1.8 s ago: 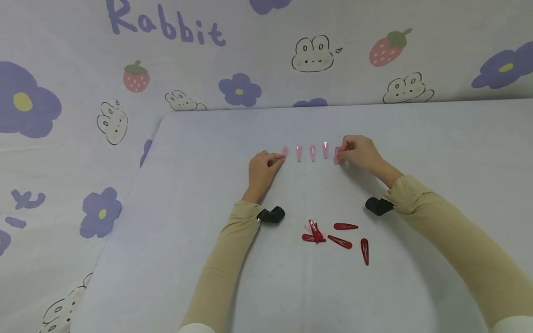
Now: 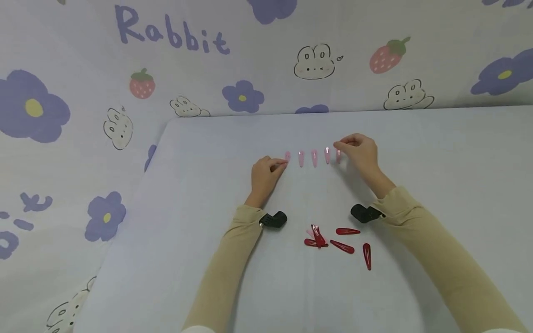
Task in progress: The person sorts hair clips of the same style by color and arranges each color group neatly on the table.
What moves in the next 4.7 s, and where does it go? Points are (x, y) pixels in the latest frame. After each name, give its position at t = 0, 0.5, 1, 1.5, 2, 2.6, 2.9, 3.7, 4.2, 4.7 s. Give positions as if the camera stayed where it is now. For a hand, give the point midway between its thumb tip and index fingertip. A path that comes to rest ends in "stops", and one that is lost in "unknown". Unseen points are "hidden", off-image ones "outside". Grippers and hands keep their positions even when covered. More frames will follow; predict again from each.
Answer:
pink hair clip: (311, 234) (311, 234) (311, 234) (310, 234) (323, 239) (321, 239) (320, 241) (336, 220) (348, 198) (354, 171)
red hair clip: (319, 237) (319, 237) (319, 237) (319, 237) (314, 240) (317, 253) stops
right hand: (336, 146) (329, 201) (327, 231) (326, 236) (326, 235) (325, 233) (328, 229) (333, 210) (342, 192) (349, 167)

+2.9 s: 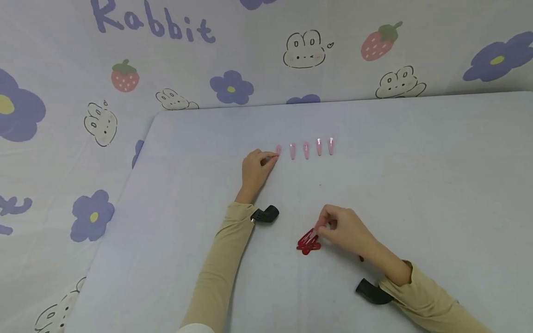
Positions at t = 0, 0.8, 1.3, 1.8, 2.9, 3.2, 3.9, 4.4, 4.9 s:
pink hair clip: (312, 234) (329, 212) (340, 191) (346, 163) (346, 145) stops
left hand: (281, 158) (281, 158) (280, 158) (280, 157) (281, 157) (281, 157) (280, 156) (281, 163) (292, 203)
right hand: (320, 222) (325, 203) (334, 185) (341, 159) (344, 144) (343, 143) (344, 141) (347, 151) (344, 189)

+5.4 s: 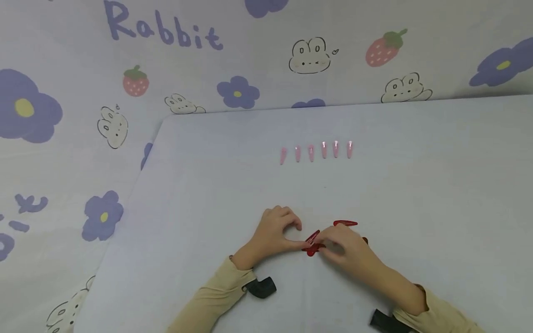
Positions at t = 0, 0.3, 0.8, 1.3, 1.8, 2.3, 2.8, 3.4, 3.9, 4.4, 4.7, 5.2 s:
red hair clip: (311, 237) (311, 234) (308, 234) (306, 233) (299, 223) (289, 208) (279, 188) (280, 180) stops
left hand: (305, 230) (305, 229) (305, 228) (302, 227) (300, 214) (293, 200) (284, 179) (286, 171) (286, 175) (285, 181) stops

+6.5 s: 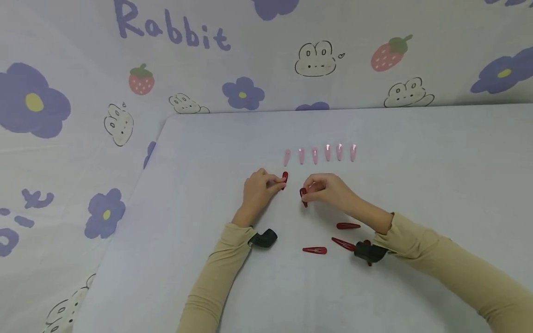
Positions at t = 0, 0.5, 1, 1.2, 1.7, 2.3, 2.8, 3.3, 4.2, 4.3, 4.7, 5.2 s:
red hair clip: (304, 197) (302, 182) stops
right hand: (304, 194) (304, 178) (305, 176) (305, 176) (306, 175) (309, 171) (327, 153) (347, 180) (343, 210) (342, 214) (343, 216) (347, 213)

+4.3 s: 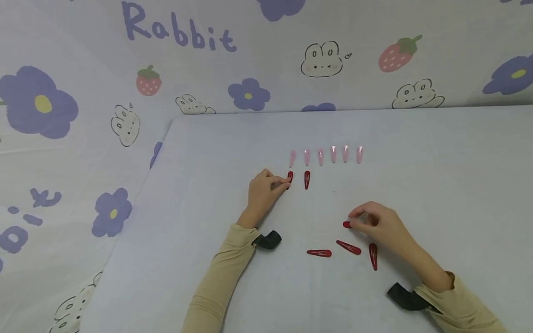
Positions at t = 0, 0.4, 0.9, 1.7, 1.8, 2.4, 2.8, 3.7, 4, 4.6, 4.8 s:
red hair clip: (354, 225) (355, 221) (358, 220) (345, 195) (341, 191) (322, 181) stops
right hand: (347, 217) (348, 219) (352, 216) (343, 190) (339, 186) (323, 177) (324, 177) (334, 176) (358, 189) (355, 234) (349, 243)

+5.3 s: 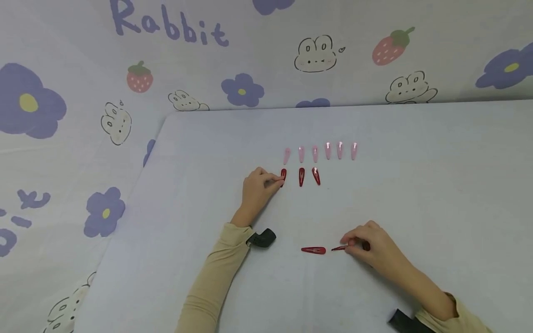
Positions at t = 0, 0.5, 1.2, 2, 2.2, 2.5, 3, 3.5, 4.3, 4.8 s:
red hair clip: (342, 247) (354, 236) (354, 204) (332, 174) stops
right hand: (341, 239) (349, 230) (349, 199) (332, 172) (333, 173) (333, 173) (337, 171) (333, 184) (317, 242) (320, 244)

